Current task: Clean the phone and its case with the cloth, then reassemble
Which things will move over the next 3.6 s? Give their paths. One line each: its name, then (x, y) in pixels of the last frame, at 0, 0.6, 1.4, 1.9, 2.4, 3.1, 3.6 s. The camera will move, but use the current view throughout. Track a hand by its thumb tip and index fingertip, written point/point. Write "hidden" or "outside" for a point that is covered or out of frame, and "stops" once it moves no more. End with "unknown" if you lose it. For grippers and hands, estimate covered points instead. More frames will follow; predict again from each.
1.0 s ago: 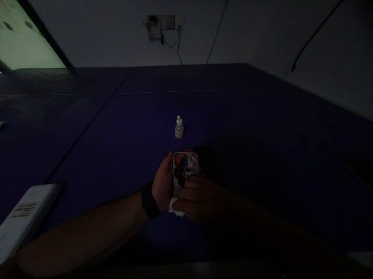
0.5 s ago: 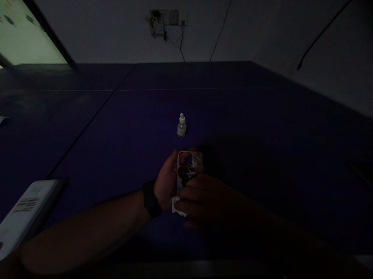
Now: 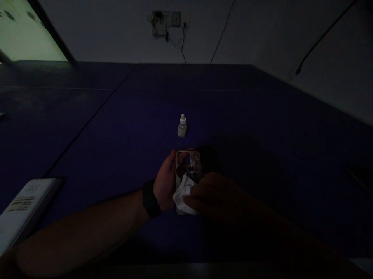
patterned phone case: (188, 174) (185, 185) (185, 187) (183, 184) (183, 188) stops
white cleaning cloth: (185, 195) (187, 166) (184, 164) (190, 155) (182, 165) (187, 162) (184, 166)
right hand: (192, 201)/(188, 201) (195, 187)/(184, 179) (188, 203)/(180, 174) (188, 204)/(184, 168) (190, 215)/(181, 178) (192, 205)/(182, 178) (191, 208)/(179, 184)

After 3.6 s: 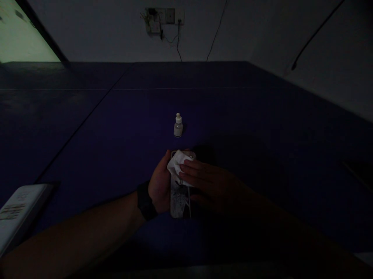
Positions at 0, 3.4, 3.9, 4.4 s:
patterned phone case: (181, 189) hidden hidden (179, 202)
white cleaning cloth: (180, 167) (174, 178) (179, 166) (185, 157)
right hand: (188, 210)/(175, 186) (190, 224)/(174, 197) (191, 212)/(178, 186) (195, 193)/(186, 167)

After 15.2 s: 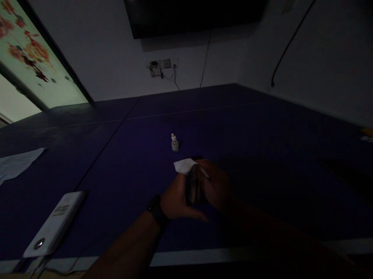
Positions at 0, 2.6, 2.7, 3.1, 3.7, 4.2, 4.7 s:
patterned phone case: (193, 186) hidden hidden (191, 185) (181, 193) stops
white cleaning cloth: (186, 166) (184, 184) (187, 164) (201, 162) (211, 155) stops
right hand: (197, 170)/(188, 165) (195, 201)/(177, 193) (199, 184)/(181, 173) (221, 165)/(205, 163) (217, 152)/(209, 153) stops

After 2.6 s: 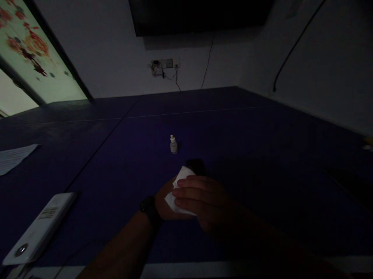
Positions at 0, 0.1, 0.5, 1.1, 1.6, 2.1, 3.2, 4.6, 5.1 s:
patterned phone case: hidden hidden (189, 191) (177, 197) (176, 196) (177, 195) (169, 174) (164, 175) (164, 175)
white cleaning cloth: (181, 191) (185, 169) (200, 167) (210, 159) (210, 160) (210, 160) (217, 153) (221, 150) (218, 152)
black smartphone: (196, 168) (196, 168) (196, 168) (196, 168) (196, 168) (196, 168) (196, 168) (210, 168) (196, 179)
right hand: (192, 210)/(173, 200) (197, 192)/(178, 178) (221, 171)/(204, 168) (217, 156)/(208, 157) (216, 154)/(208, 156) (217, 153)/(209, 155) (224, 148)/(218, 148) (230, 147)/(224, 144) (225, 148)/(220, 146)

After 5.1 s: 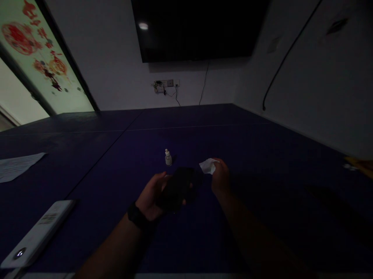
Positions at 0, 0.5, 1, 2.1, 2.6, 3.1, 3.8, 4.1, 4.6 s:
white cleaning cloth: (209, 166) (206, 168) (193, 174) (192, 175) (184, 180) (179, 185) (173, 198) (173, 224) (178, 231)
black smartphone: (177, 188) (177, 191) (177, 194) (177, 200) (178, 201) (178, 204) (177, 203) stops
right hand: (214, 162)/(210, 160) (210, 163)/(208, 162) (195, 174)/(191, 169) (196, 173)/(197, 167) (185, 185)/(181, 176) (183, 189)/(177, 188) (177, 200)/(173, 198) (175, 224)/(173, 224) (180, 231)/(176, 230)

